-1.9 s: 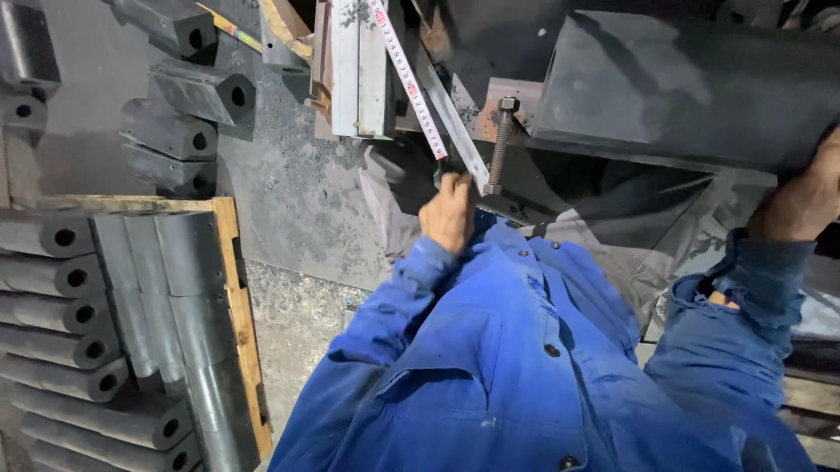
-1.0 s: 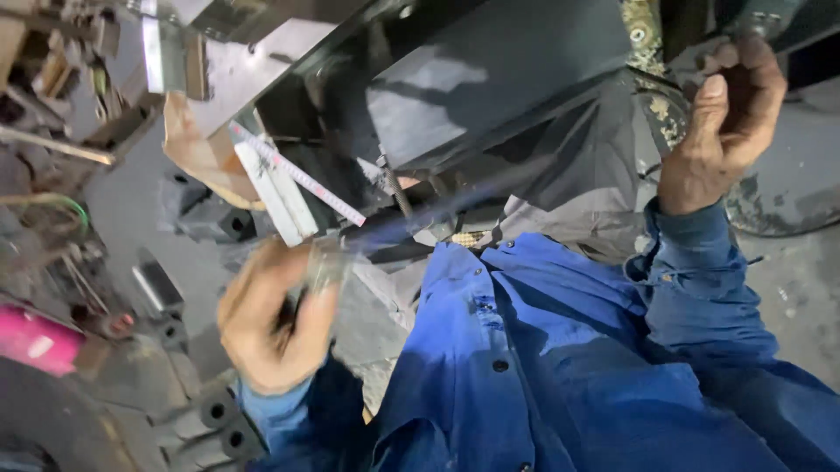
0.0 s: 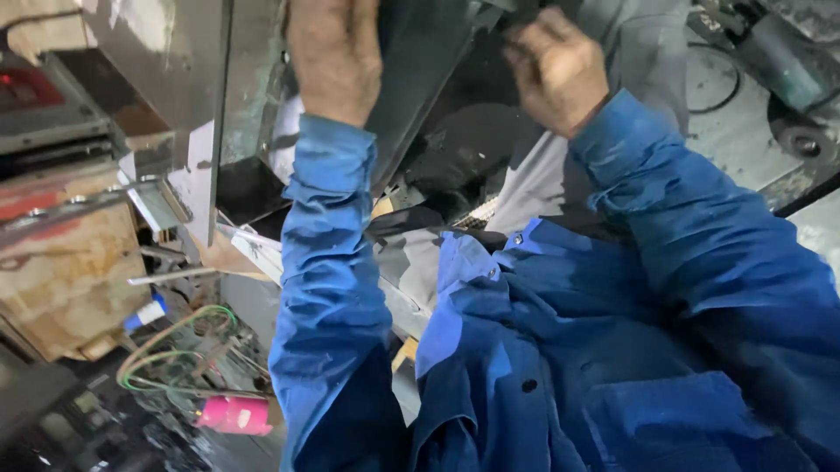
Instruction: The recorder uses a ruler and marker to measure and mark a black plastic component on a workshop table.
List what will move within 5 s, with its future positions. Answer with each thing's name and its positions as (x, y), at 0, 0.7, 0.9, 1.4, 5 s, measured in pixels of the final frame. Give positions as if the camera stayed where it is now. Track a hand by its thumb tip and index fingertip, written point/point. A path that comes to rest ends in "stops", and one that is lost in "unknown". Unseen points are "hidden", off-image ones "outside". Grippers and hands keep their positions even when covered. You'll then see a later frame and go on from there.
steel try square ruler: outside outside outside outside (249, 304)
right hand: (519, 53)/(514, 44) (500, 76)/(511, 68) (505, 68)/(515, 60) (525, 19)/(529, 7) unknown

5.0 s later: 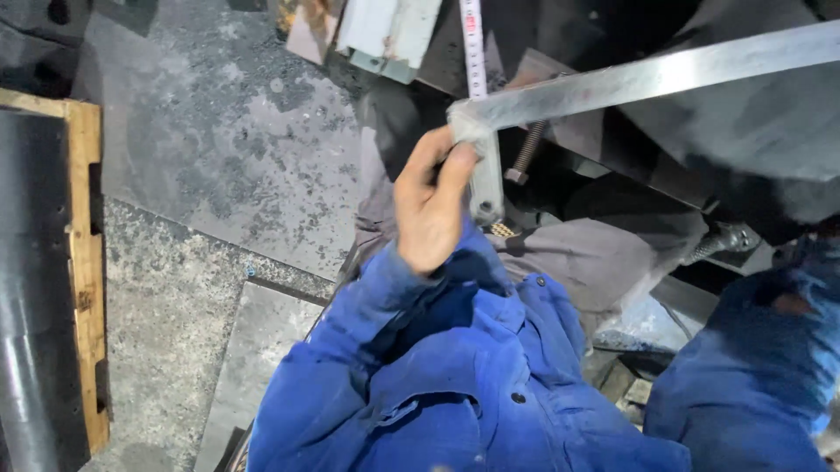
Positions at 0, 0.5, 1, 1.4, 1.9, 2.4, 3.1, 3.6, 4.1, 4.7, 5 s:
black plastic block: hidden hidden hidden (703, 202) (665, 220) (707, 185) (694, 166) (681, 165) (658, 170) (661, 171) (676, 163)
steel try square ruler: (643, 79) (574, 36) (711, 110) (699, 99) (713, 141) (704, 130) (693, 123) (685, 125) (674, 121) (679, 122) (690, 125)
left hand: (466, 151)/(472, 134) (541, 78)/(552, 67) (594, 179)/(597, 176) (590, 164)/(590, 161) (611, 155)/(600, 157) (607, 148)/(599, 150) (599, 141)/(592, 137) (597, 141)/(589, 133) (617, 125)/(595, 98) (617, 128)/(602, 100) (618, 131)/(614, 116)

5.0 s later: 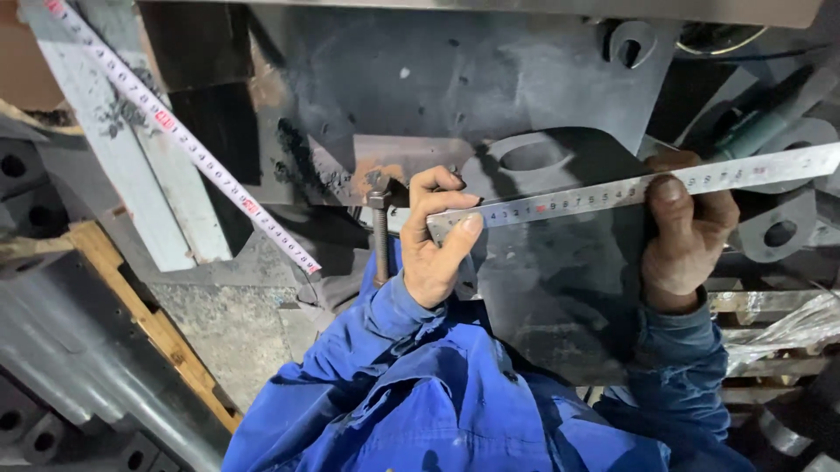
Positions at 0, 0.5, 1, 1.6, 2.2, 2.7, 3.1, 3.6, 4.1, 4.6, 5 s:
black plastic block: (562, 252) (567, 250) (568, 254) (561, 284) (543, 291) (559, 294) (578, 268) (604, 234) (607, 224) (624, 213) (611, 222)
steel try square ruler: (577, 199) (576, 191) (580, 198) (587, 194) (553, 196) (465, 226) (347, 213) (450, 166) (465, 190) (481, 212) (489, 215)
left hand: (478, 225)/(472, 204) (471, 220)/(465, 196) (474, 222)/(467, 211) (463, 217)/(458, 203) (432, 226)/(442, 198) (372, 301)/(399, 292) (283, 291)/(317, 275) (423, 266)/(427, 242) (427, 281)/(422, 220) (429, 291)/(419, 237) (445, 305)/(424, 238)
right hand: (673, 184)/(668, 172) (657, 175)/(654, 167) (657, 180)/(653, 174) (674, 248)/(670, 204) (588, 410)/(620, 359) (632, 369)/(686, 346) unknown

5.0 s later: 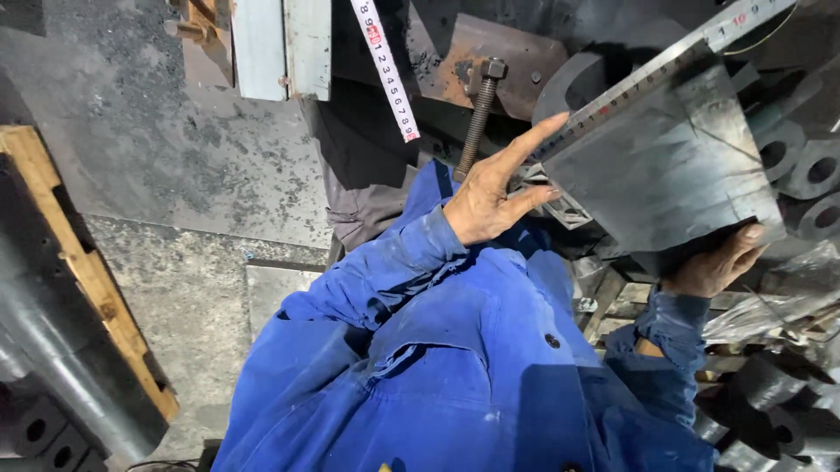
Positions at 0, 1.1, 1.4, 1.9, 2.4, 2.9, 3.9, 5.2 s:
steel try square ruler: (637, 89) (618, 85) (620, 88) (596, 90) (592, 83) (589, 73) (626, 72) (614, 77)
left hand: (554, 199)/(556, 120) (559, 188)/(556, 108) (557, 190)/(556, 113) (560, 176)/(550, 105) (556, 158)/(545, 95) (554, 147)/(539, 85) (556, 167)/(550, 106) (546, 172)/(541, 110)
right hand: (757, 234)/(759, 202) (754, 232)/(767, 201) (746, 234)/(767, 208) (748, 230)/(766, 208) (747, 230)/(769, 207) (742, 223)/(773, 207) (748, 237)/(761, 216) (754, 234)/(783, 208)

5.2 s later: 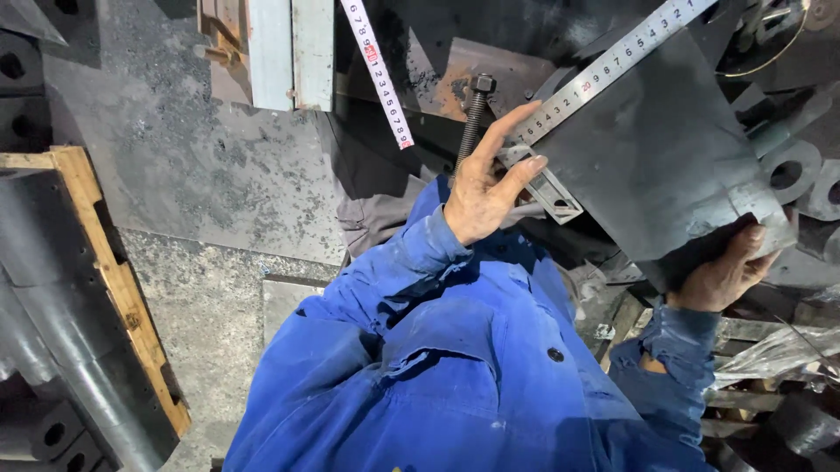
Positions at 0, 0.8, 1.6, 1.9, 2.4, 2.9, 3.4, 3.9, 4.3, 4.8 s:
black plastic block: (663, 151) (661, 150) (663, 148) (662, 153) (657, 152) (655, 154) (655, 152) (643, 164) (617, 168) (617, 171)
steel try square ruler: (604, 72) (624, 85) (622, 79) (624, 79) (622, 78) (627, 71) (628, 60) (613, 42) (633, 13) (633, 8)
left hand: (541, 165)/(535, 106) (557, 171)/(542, 152) (557, 166)/(539, 152) (555, 168)/(538, 155) (553, 165)/(526, 132) (554, 167)/(539, 124) (548, 162)/(534, 122) (536, 147)/(521, 106) (531, 146)/(512, 106) (534, 140)/(520, 96)
right hand: (756, 234)/(786, 209) (754, 234)/(767, 207) (758, 233)/(765, 211) (759, 234)/(769, 216) (754, 235)/(758, 215) (751, 229)/(754, 209) (745, 227)/(758, 213) (736, 212)/(758, 192) (733, 239)/(765, 219) (745, 245)/(747, 222)

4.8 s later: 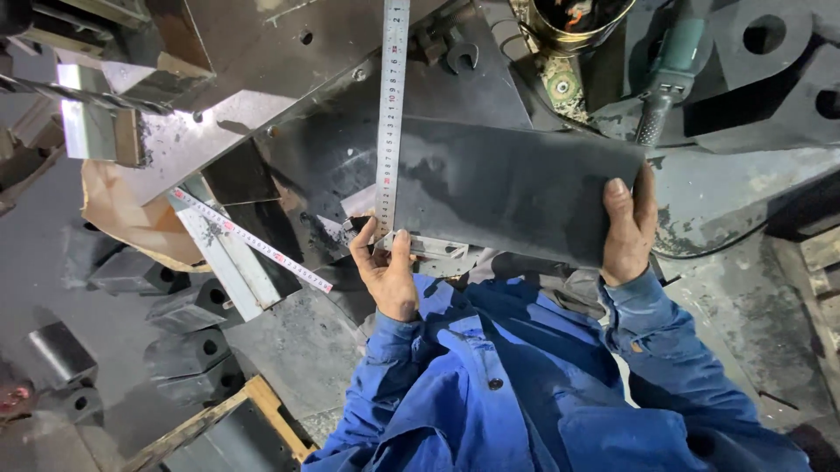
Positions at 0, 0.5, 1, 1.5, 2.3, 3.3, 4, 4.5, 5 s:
black plastic block: (514, 190) (523, 150) (522, 172) (470, 172) (470, 172) (470, 172) (493, 181) (493, 185) (503, 178)
steel try square ruler: (390, 131) (381, 124) (460, 116) (488, 107) (479, 98) (471, 108) (552, 144) (580, 153) (604, 137)
green marker with white tip: hidden hidden hidden hidden hidden hidden (636, 82) (645, 138) (663, 145)
left hand: (404, 236)/(375, 221) (387, 227)/(363, 204) (382, 190)/(383, 172) (400, 143)/(390, 125) (413, 125)/(392, 116) (403, 145)/(390, 137) (479, 125)/(454, 104) (531, 106)/(513, 51) (569, 76)/(556, 8)
right hand: (616, 183)/(630, 152) (614, 197)/(635, 166) (582, 269)/(576, 239) (542, 265)/(551, 209) unknown

